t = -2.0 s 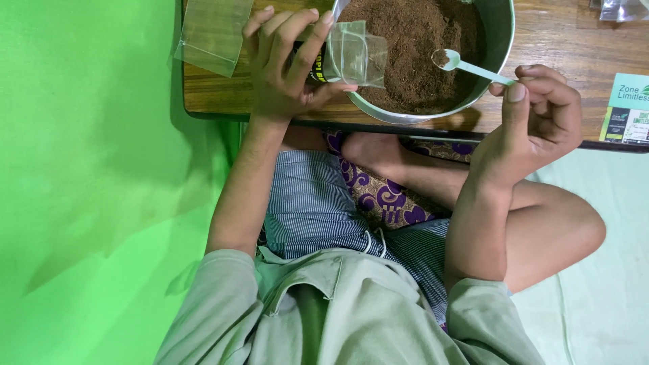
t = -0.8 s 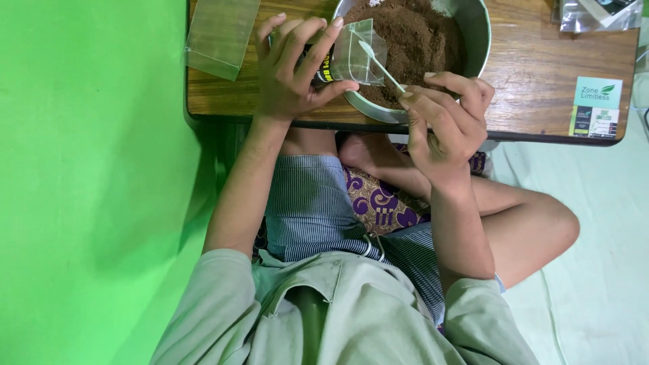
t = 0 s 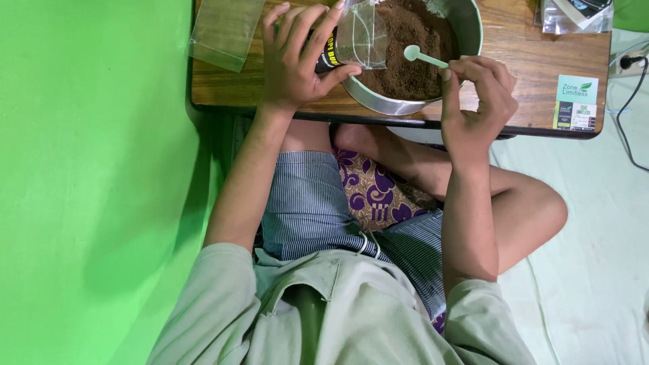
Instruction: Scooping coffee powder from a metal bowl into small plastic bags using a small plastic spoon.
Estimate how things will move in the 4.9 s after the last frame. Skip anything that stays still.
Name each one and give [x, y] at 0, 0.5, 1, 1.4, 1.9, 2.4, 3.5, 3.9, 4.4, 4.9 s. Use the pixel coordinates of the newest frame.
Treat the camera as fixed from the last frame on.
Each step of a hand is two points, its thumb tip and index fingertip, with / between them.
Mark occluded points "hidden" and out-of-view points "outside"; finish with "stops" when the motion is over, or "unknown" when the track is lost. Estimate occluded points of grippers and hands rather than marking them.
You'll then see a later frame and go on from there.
small pale plastic spoon: [430, 60] [416, 53] [426, 57] [439, 61] [434, 66] stops
clear zip bag with black and yellow label: [343, 43] [339, 42] [342, 38] [276, 24] [268, 6] [303, 16] [304, 28] [306, 36] [313, 40] [320, 43]
left hand: [366, 70]/[341, 5] [364, 68]/[343, 11] [363, 67]/[342, 6] [294, 46]/outside [280, 10]/outside [318, 17]/outside [332, 44]/outside [316, 27]/[312, 4] [352, 54]/[313, 5] [359, 83]/[322, 5]
right hand: [445, 72]/[449, 66] [423, 61]/[427, 53] [437, 68]/[438, 68] [455, 74]/[459, 73] [449, 80]/[453, 77] [449, 79]/[453, 76] [442, 83]/[450, 79] [442, 84]/[452, 81] [442, 85]/[451, 83] [449, 85]/[456, 83]

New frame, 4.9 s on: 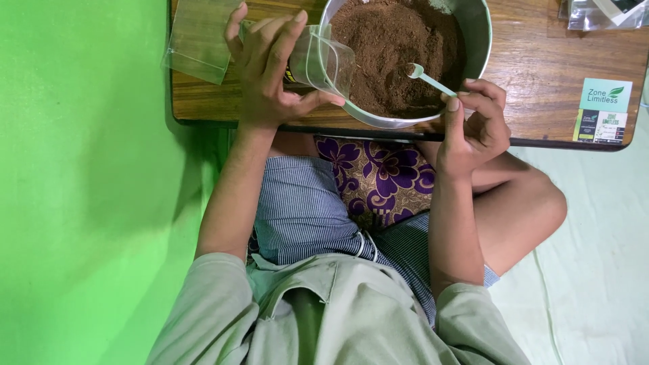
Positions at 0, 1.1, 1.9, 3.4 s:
small pale plastic spoon: [434, 83] [340, 77] [440, 43] [413, 62]
left hand: [350, 99]/[304, 18] [354, 82]/[317, 24] [355, 81]/[311, 17] [358, 83]/[319, 20]
right hand: [450, 100]/[457, 100] [358, 98]/[357, 100] [468, 67]/[472, 66] [449, 72]/[461, 69]

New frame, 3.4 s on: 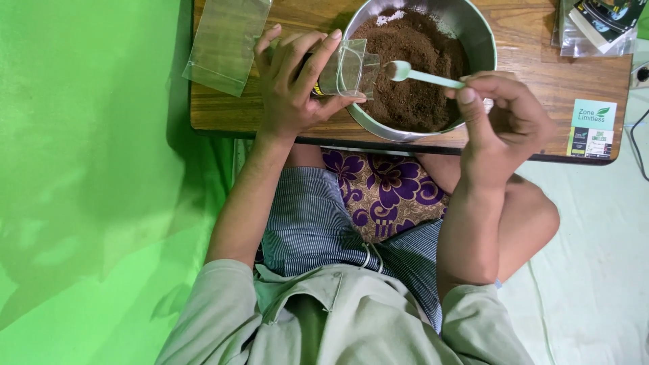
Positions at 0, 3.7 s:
small pale plastic spoon: [428, 78] [457, 6]
clear zip bag with black and yellow label: [330, 71] outside
left hand: [371, 95]/[340, 35] [393, 13]/outside
right hand: [461, 88]/[474, 86] outside

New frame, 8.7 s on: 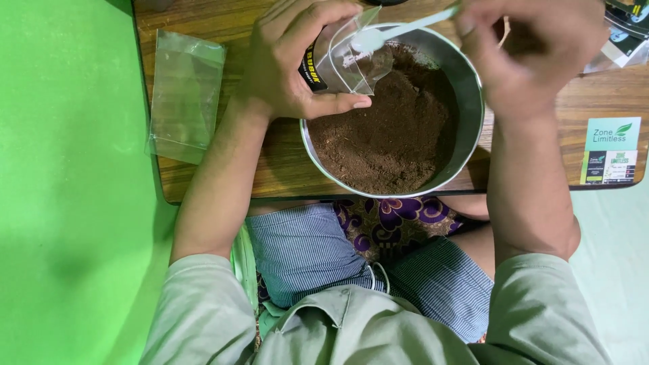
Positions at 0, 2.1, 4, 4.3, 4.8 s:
small pale plastic spoon: [408, 27] [414, 32] hidden [423, 43] [380, 99]
left hand: [376, 100]/[359, 14] [378, 99]/[350, 7] [373, 103]/[344, 14] [369, 105]/[341, 14] unknown
right hand: [454, 23]/[456, 32] [475, 4]/[483, 27] unknown

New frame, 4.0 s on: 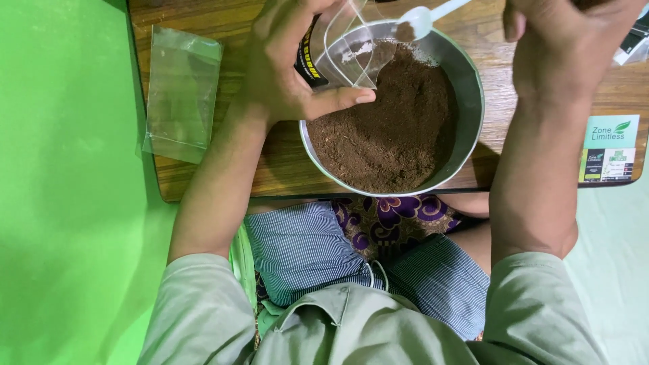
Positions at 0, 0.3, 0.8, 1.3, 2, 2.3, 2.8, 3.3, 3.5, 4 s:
small pale plastic spoon: hidden [432, 30] [385, 90] [396, 78] stops
clear zip bag with black and yellow label: [332, 51] [330, 51] hidden hidden [357, 69] [358, 65] [356, 83] [352, 87] [354, 90] [361, 90]

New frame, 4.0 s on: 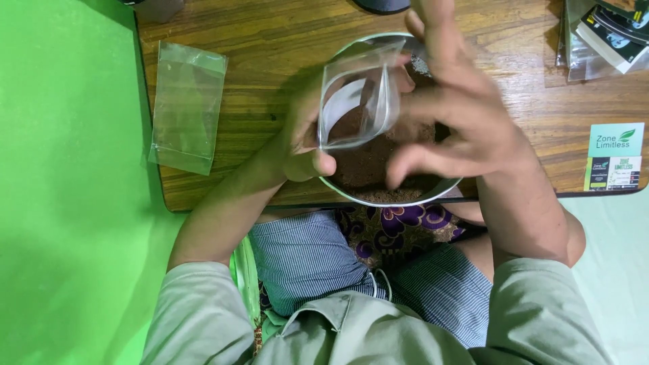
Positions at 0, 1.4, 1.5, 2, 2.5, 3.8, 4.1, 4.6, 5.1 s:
small pale plastic spoon: [392, 88] [392, 88] [392, 88] [392, 88] [381, 98] [390, 54] [380, 65] [386, 94] [425, 61]
clear zip bag with black and yellow label: [357, 99] [270, 69] [266, 61] [272, 53] [320, 75] [335, 85] [335, 86] [320, 62] [334, 68]
left hand: [329, 162]/[377, 53] [218, 98]/[279, 0] [207, 83]/outside [296, 107]/[274, 1] [356, 109]/[338, 14] [371, 121]/[353, 31] [373, 120]/[354, 30] [367, 87]/[326, 12] [376, 99]/[343, 13]
right hand: [378, 170]/[403, 132] [448, 56]/[462, 58] [457, 53]/[467, 69] [408, 71]/[419, 65] [395, 93]/[390, 83] [437, 47]/[446, 41] [428, 76]/[444, 63] [416, 88]/[408, 78] [467, 35]/[471, 25]

